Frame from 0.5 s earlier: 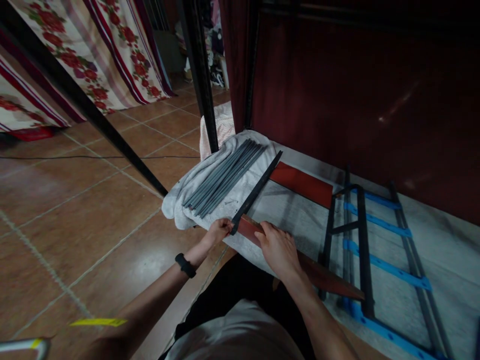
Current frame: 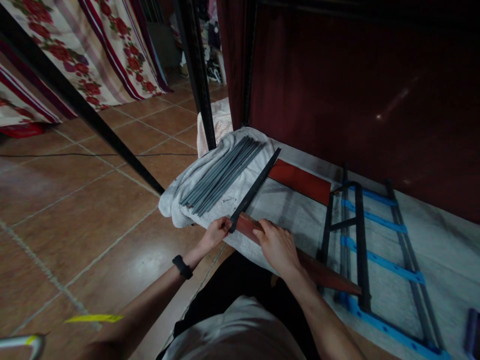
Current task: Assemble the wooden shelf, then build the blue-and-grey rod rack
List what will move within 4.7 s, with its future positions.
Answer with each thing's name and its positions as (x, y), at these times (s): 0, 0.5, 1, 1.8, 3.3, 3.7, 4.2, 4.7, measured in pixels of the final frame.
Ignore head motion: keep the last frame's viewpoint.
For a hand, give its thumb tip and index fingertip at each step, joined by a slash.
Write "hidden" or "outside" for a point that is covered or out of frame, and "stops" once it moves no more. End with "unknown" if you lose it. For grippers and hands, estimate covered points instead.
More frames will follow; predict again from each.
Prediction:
long brown wooden shelf board: (298, 257) (297, 258) (296, 257) (295, 259) (287, 249) (287, 249) (285, 244) (286, 245)
left hand: (233, 226)/(231, 230) (233, 228)/(229, 229) (232, 228)/(229, 230) (229, 214)/(231, 213) (238, 219)/(236, 209) (351, 304)/(383, 290) (346, 285)/(351, 276) (350, 287)/(352, 277)
right hand: (257, 231)/(257, 234) (256, 231)/(256, 233) (255, 233)/(255, 234) (253, 232)/(253, 234) (325, 311)/(313, 300) (328, 293)/(321, 276) (326, 282)/(318, 276) (326, 277)/(320, 281)

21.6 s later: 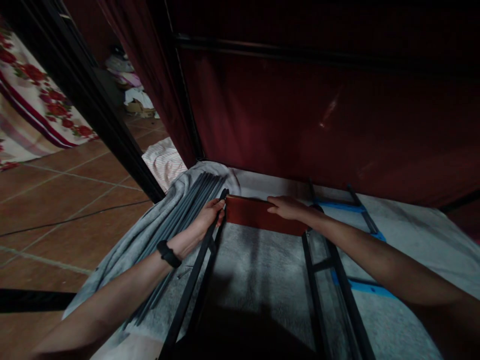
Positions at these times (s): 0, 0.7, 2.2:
black metal side frame: (204, 260) (206, 259) (210, 251)
black metal side frame: (327, 275) (327, 275) (328, 286)
left hand: (228, 199)/(224, 204) (233, 209)/(232, 195) (239, 207)/(239, 207)
right hand: (270, 209)/(269, 207) (272, 213)/(270, 211) (313, 241)/(308, 241)

